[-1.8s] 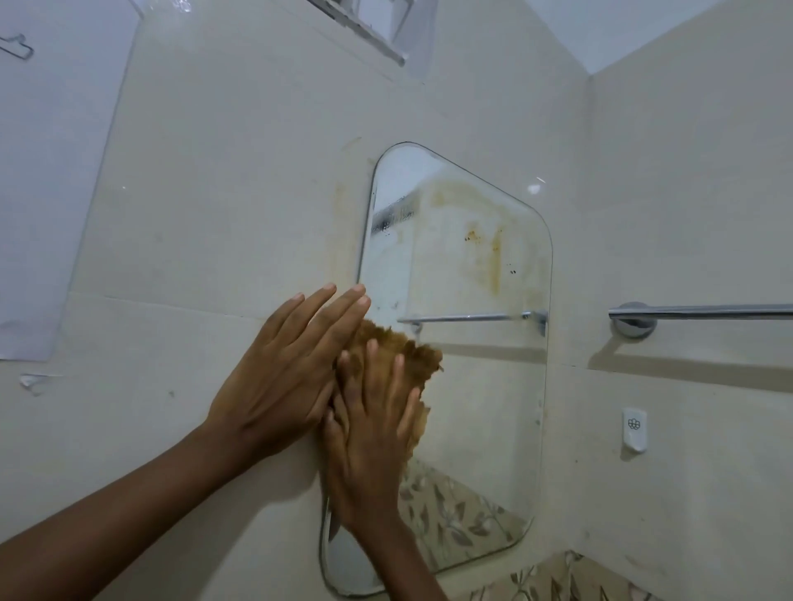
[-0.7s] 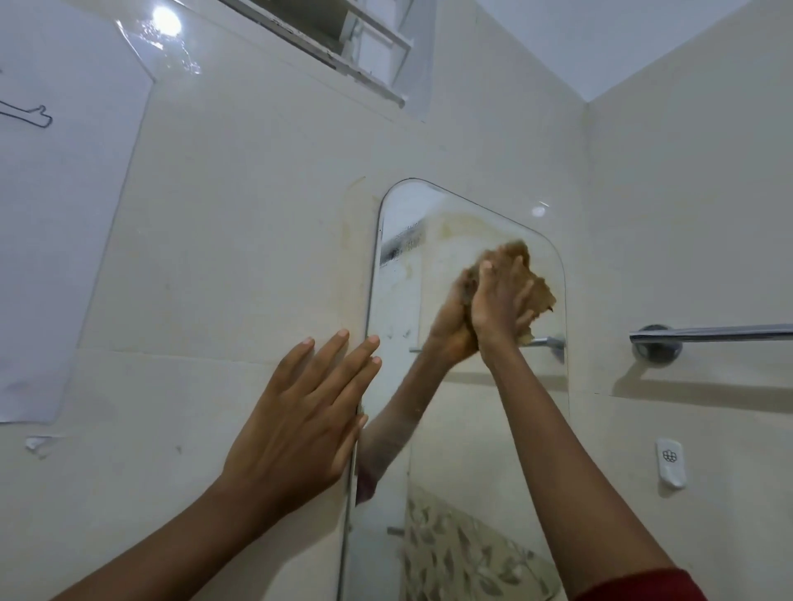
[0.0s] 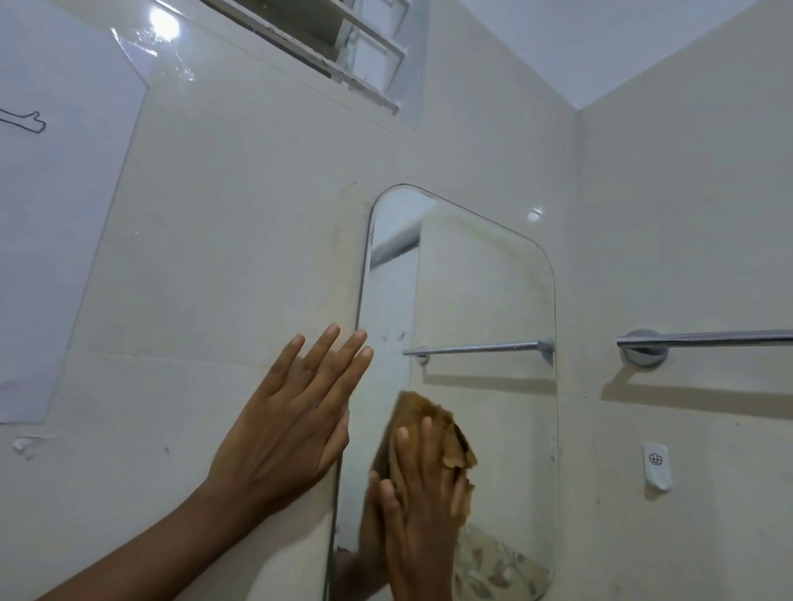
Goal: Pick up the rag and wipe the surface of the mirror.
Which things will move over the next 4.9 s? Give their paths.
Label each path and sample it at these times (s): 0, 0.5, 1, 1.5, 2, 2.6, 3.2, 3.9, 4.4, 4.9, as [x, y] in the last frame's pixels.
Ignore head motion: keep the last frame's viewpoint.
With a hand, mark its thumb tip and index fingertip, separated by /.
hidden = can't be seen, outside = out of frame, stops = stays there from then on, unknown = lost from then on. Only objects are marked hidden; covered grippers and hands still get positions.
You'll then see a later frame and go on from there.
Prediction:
brown rag: [436, 446] [553, 338] [480, 232] [399, 305] hidden hidden [554, 308] [418, 269] [502, 334] [534, 381]
right hand: [396, 457]/[433, 417] [533, 310]/[553, 304] [445, 217]/[469, 190] [349, 335]/[355, 281] unknown

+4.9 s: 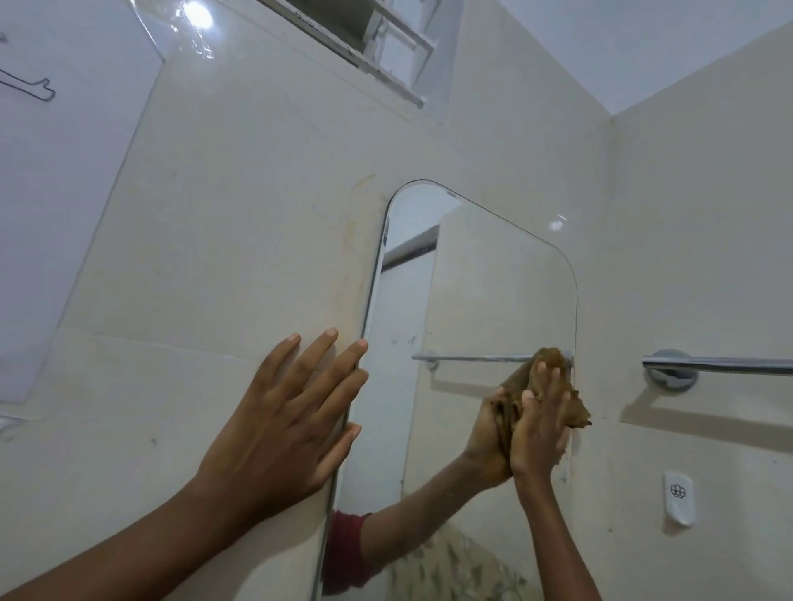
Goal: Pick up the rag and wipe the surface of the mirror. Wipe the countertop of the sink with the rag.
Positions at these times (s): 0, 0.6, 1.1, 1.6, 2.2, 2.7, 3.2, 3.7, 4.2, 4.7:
brown rag: [550, 397] [398, 428] [558, 466] [471, 487] [495, 578] outside outside outside outside outside
left hand: [350, 422]/[345, 370] [341, 402]/[355, 348] [351, 428]/[352, 360] [349, 421]/[353, 355] [346, 411]/[353, 352] [346, 412]/[353, 353] [329, 438]/[351, 389] outside outside outside
right hand: [533, 390]/[556, 364] [335, 475]/[350, 413] [537, 462]/[562, 436] [419, 504]/[458, 453] [448, 597]/[480, 543] unknown

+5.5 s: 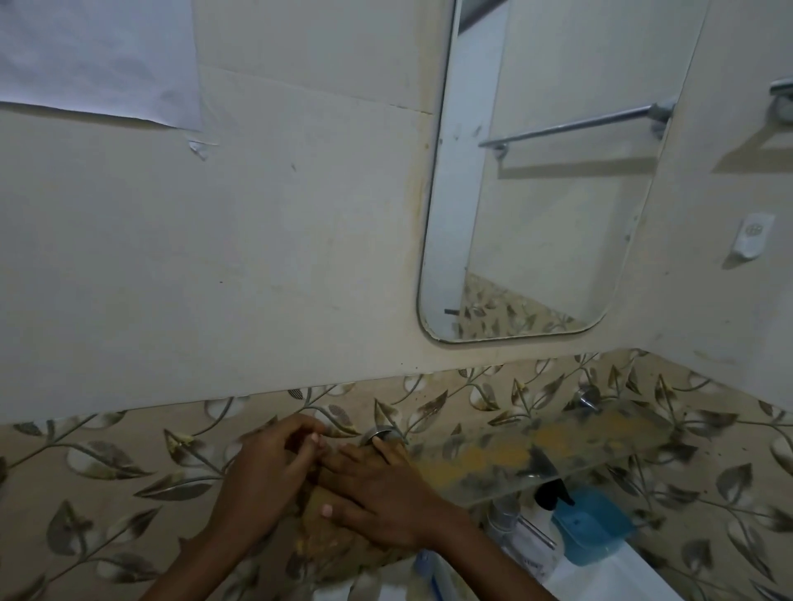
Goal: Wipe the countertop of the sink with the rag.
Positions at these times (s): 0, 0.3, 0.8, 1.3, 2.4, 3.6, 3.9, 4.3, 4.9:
brown rag: [353, 514] [370, 511] [416, 487] [472, 462] [534, 441] [628, 403] [648, 366] [604, 401] [624, 420]
left hand: [315, 435]/[329, 434] [319, 435]/[336, 435] [324, 433]/[340, 436] [347, 436]/[362, 438] [389, 436]/[409, 438] [393, 441]/[418, 444] [388, 453]/[408, 457] [383, 461]/[405, 463] [378, 463]/[377, 470]
right hand: [323, 498]/[301, 456] [348, 496]/[332, 454] [405, 480]/[383, 446] [465, 457]/[443, 427] [505, 442]/[489, 417] [642, 389]/[635, 379] [664, 358]/[649, 350] [600, 399]/[604, 408] [600, 407]/[594, 428]

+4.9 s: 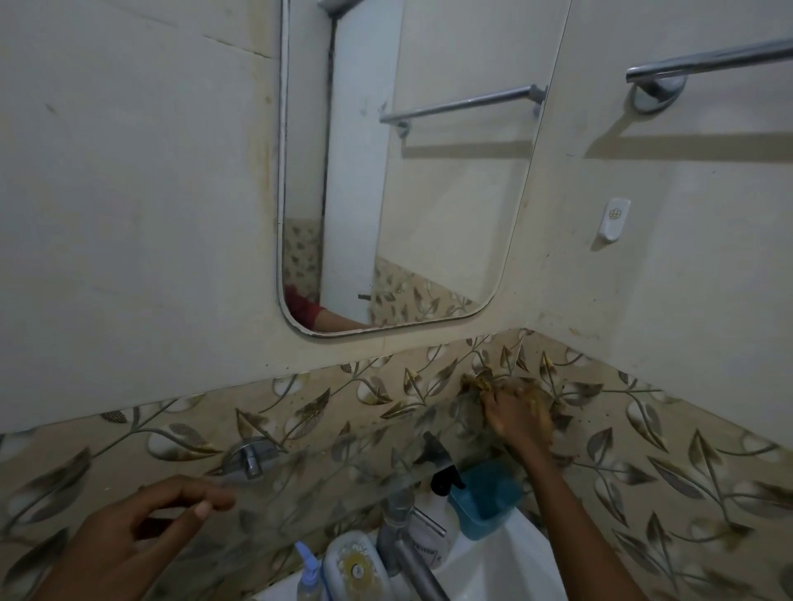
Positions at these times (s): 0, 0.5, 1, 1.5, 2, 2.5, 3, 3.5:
brown rag: [511, 399] [481, 411] [447, 423] [410, 439] [327, 474] [238, 519] [131, 566] outside
left hand: [211, 498]/[221, 501] [229, 494]/[250, 497] [215, 504]/[236, 512] [189, 517]/[211, 521] [134, 527]/[158, 534] [24, 576]/[49, 566] outside/[12, 565] outside
right hand: [490, 389]/[485, 409] [448, 400]/[444, 398] [411, 415]/[407, 404] [364, 439]/[360, 427] [267, 482]/[269, 458] [128, 555]/[148, 509] outside outside

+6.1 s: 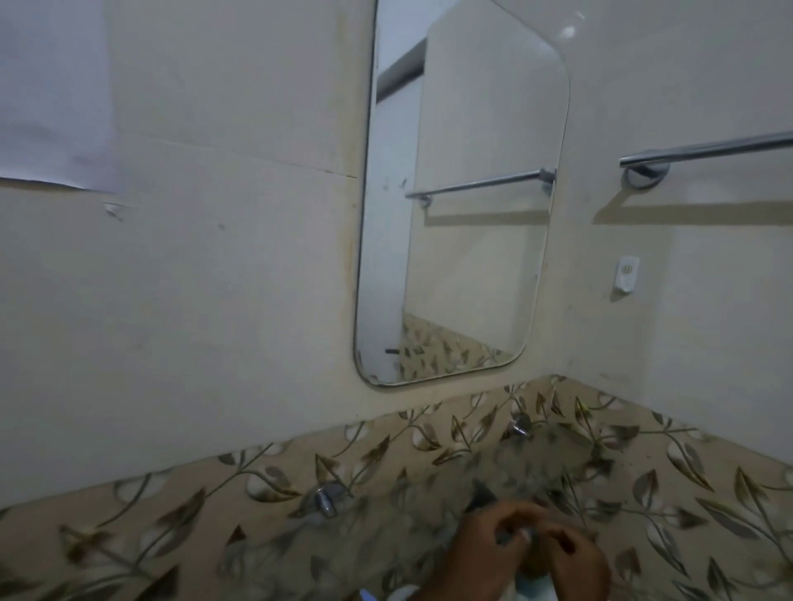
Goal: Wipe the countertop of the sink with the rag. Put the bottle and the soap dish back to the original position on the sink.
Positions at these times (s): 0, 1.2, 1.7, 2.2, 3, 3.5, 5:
brown rag: [535, 555] [546, 569] stops
beige lotion bottle with red label: hidden outside outside [309, 525] [300, 515] [294, 520] [294, 524]
small clear bottle with blue pump: hidden outside outside outside [385, 475] [371, 477] [369, 483]
white and blue soap dish: outside outside outside outside outside outside [471, 518]
left hand: [528, 533]/[552, 520] outside outside [320, 524]/[318, 495] [304, 539]/[283, 443] [299, 535]/[259, 462] outside
right hand: [535, 529]/[534, 534] outside outside outside [374, 490]/[394, 494] [358, 497]/[372, 468] [462, 539]/[494, 491]

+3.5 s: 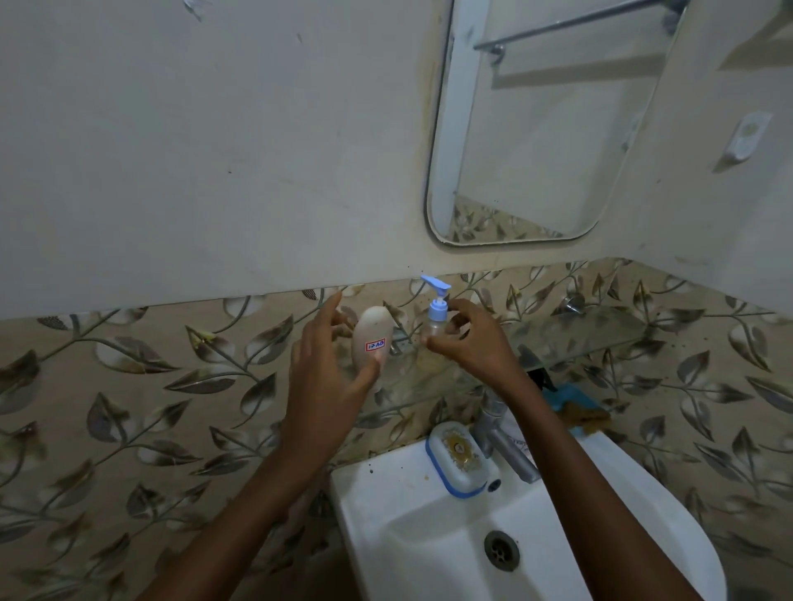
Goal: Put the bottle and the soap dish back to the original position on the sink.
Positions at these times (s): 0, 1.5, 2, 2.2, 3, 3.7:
white and blue soap dish: [457, 459] [532, 356] [484, 340] stops
white spray bottle with black trigger: [518, 413] [518, 413] [518, 413] [518, 413] [523, 413] [618, 408]
left hand: [382, 349]/[343, 292] [440, 423]/[460, 423] [457, 416]/[474, 421] [474, 419]/[490, 422] [512, 410]/[525, 413] [527, 380]/[545, 382]
right hand: [425, 336]/[436, 316] [517, 376]/[551, 344] [470, 354]/[502, 319] [540, 333]/[571, 322] [520, 403]/[534, 393] [623, 388]/[633, 394]

